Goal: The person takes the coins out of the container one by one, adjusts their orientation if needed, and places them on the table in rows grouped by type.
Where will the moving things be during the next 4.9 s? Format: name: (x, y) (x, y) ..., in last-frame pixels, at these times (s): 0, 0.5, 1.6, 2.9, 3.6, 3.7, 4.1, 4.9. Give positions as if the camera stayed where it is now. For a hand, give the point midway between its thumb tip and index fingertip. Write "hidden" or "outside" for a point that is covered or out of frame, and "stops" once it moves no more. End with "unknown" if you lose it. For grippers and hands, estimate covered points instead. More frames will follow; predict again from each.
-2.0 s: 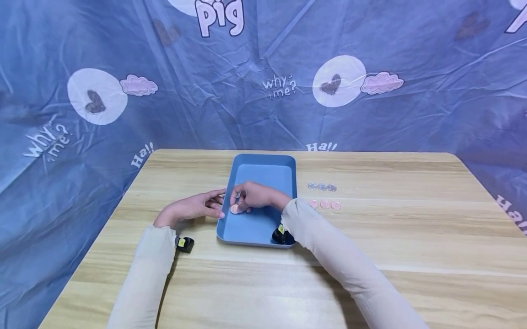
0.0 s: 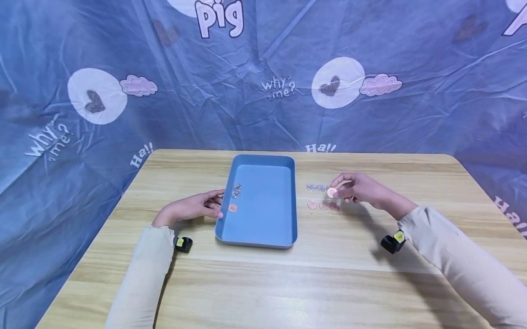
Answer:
copper coin: (333, 192) (342, 204) (345, 206) stops
right hand: (340, 193) (350, 205) (353, 208) (355, 182) (305, 156) (296, 158) (268, 165) (241, 186)

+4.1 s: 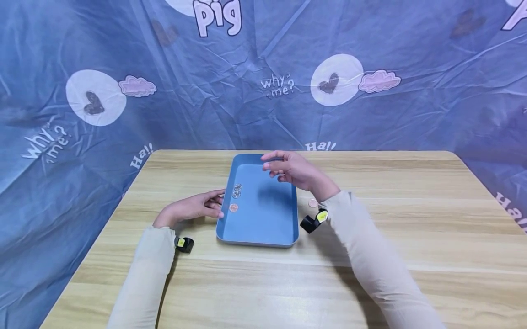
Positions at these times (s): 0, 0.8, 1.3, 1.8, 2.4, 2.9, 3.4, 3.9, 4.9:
right hand: (268, 163) (241, 185) (238, 197) (236, 202) (235, 210) (236, 211) stops

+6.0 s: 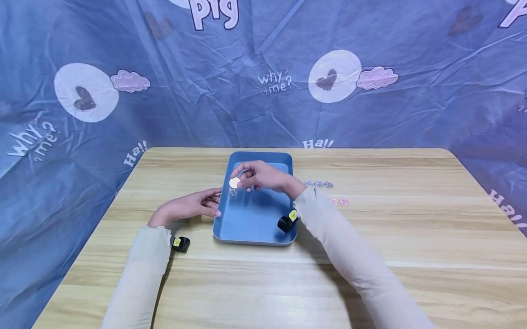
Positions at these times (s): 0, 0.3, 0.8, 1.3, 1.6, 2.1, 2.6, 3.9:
copper coin: (235, 183) (245, 177) (300, 165) (360, 170) (369, 183) (360, 199) stops
right hand: (238, 182) (249, 176) (306, 165) (366, 170) (376, 184) (367, 200) (364, 202) (364, 204)

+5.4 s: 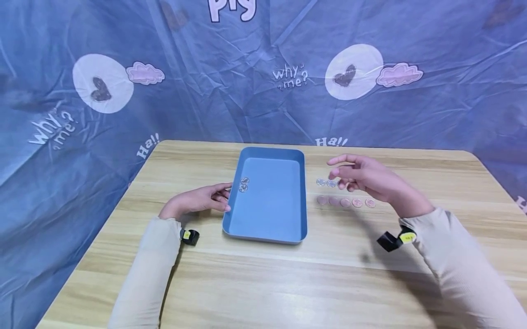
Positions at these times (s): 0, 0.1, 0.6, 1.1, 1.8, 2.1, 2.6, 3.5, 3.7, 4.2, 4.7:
right hand: (337, 169) (326, 165) (272, 162) (248, 170) (245, 183) (244, 186) (245, 189) (245, 191) stops

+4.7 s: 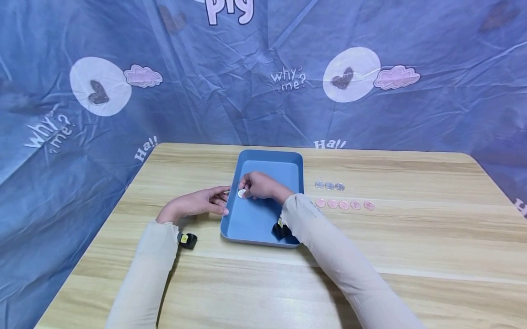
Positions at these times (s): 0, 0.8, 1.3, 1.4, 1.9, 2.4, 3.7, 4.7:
silver coin: (243, 194) (242, 190) (242, 168) (245, 164) (282, 152) (322, 157) (355, 184) (353, 187)
right hand: (246, 195) (245, 190) (245, 166) (248, 162) (288, 151) (329, 157) (364, 184) (359, 189)

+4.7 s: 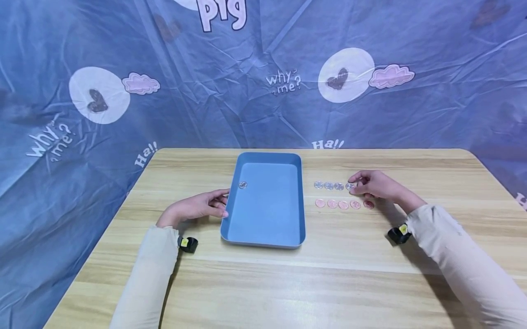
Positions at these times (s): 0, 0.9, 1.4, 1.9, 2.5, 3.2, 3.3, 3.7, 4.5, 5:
right hand: (357, 189) (363, 175) (334, 151) (286, 154) (253, 165) (247, 177) (246, 179) (246, 185) stops

